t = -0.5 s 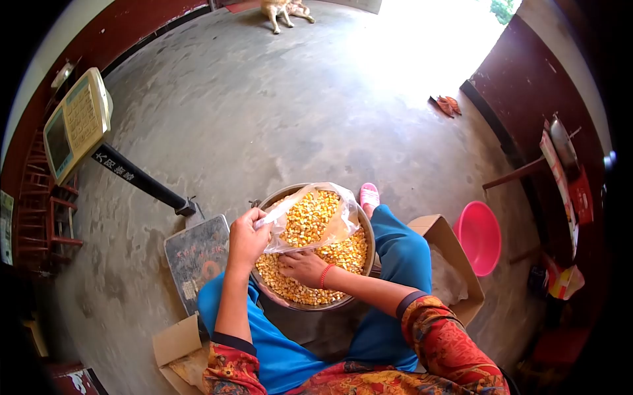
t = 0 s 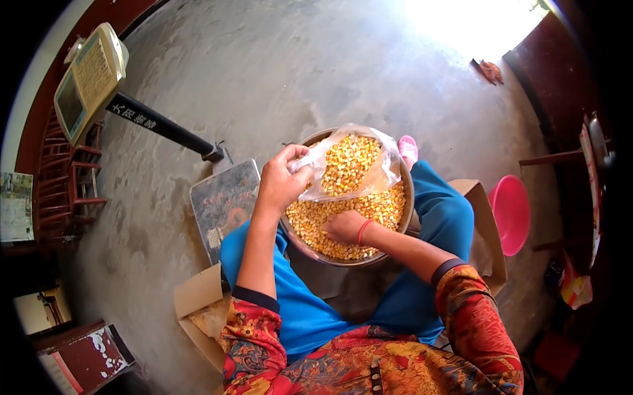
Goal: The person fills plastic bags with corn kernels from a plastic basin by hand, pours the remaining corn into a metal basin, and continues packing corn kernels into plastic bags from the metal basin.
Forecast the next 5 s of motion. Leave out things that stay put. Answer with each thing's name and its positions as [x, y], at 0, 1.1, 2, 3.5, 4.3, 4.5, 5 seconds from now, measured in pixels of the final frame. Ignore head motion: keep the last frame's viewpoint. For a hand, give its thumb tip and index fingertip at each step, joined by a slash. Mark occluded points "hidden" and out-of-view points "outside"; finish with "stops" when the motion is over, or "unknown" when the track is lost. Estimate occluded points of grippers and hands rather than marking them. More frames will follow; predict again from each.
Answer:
clear plastic bag of corn kernels: [348, 164] [346, 165] [335, 185] [338, 199] [327, 215] stops
left hand: [308, 166]/[306, 157] [305, 155]/[305, 165] [316, 176]/[325, 158] [339, 181]/[341, 172] [346, 199]/[340, 190] [348, 198]/[344, 184] [338, 193]/[345, 194]
right hand: [329, 234]/[333, 232] [333, 172]/[330, 169] [376, 146]/[366, 141] [352, 173]/[351, 181] [351, 176]/[354, 167] [351, 181]/[353, 172] [348, 169]/[340, 164]

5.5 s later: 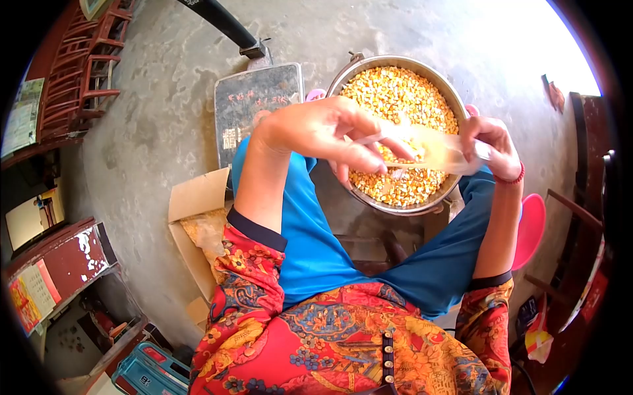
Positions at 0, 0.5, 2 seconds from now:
clear plastic bag of corn kernels: [417, 150] [397, 158] [390, 148]
left hand: [358, 174]/[388, 167] [382, 140]/[378, 143] [390, 126]/[396, 119]
right hand: [475, 147]/[470, 152] [418, 139]/[410, 138] [423, 101]/[427, 97]

